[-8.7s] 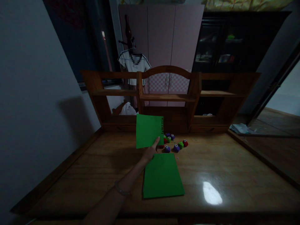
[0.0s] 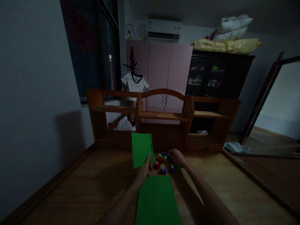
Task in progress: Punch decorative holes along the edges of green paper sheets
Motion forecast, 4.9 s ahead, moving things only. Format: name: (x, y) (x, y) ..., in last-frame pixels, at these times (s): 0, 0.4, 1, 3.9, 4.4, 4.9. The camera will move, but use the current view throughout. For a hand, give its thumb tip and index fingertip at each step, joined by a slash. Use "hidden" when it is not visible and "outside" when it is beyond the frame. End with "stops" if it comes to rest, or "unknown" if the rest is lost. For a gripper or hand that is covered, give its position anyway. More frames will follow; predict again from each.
green paper sheet with punched edge: (142, 149) (143, 149) (141, 149) hidden (151, 152) (154, 153)
small purple craft punch: (169, 156) (170, 155) (174, 152) (167, 160) (167, 161) (165, 164)
right hand: (171, 158)/(167, 153) (172, 157)/(169, 155) (174, 154)/(175, 152) (170, 160)/(167, 158) (168, 161)/(166, 159) (165, 166)/(164, 162)

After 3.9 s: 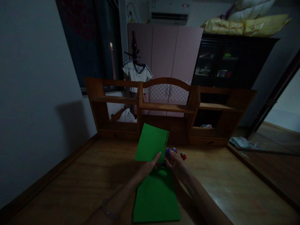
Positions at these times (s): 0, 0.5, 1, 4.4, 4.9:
right hand: (171, 152)/(169, 150) (169, 154)/(168, 151) (166, 158)/(165, 155) stops

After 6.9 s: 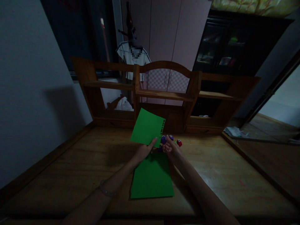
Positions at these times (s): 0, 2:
right hand: (168, 137)/(164, 138) (162, 143)/(162, 139)

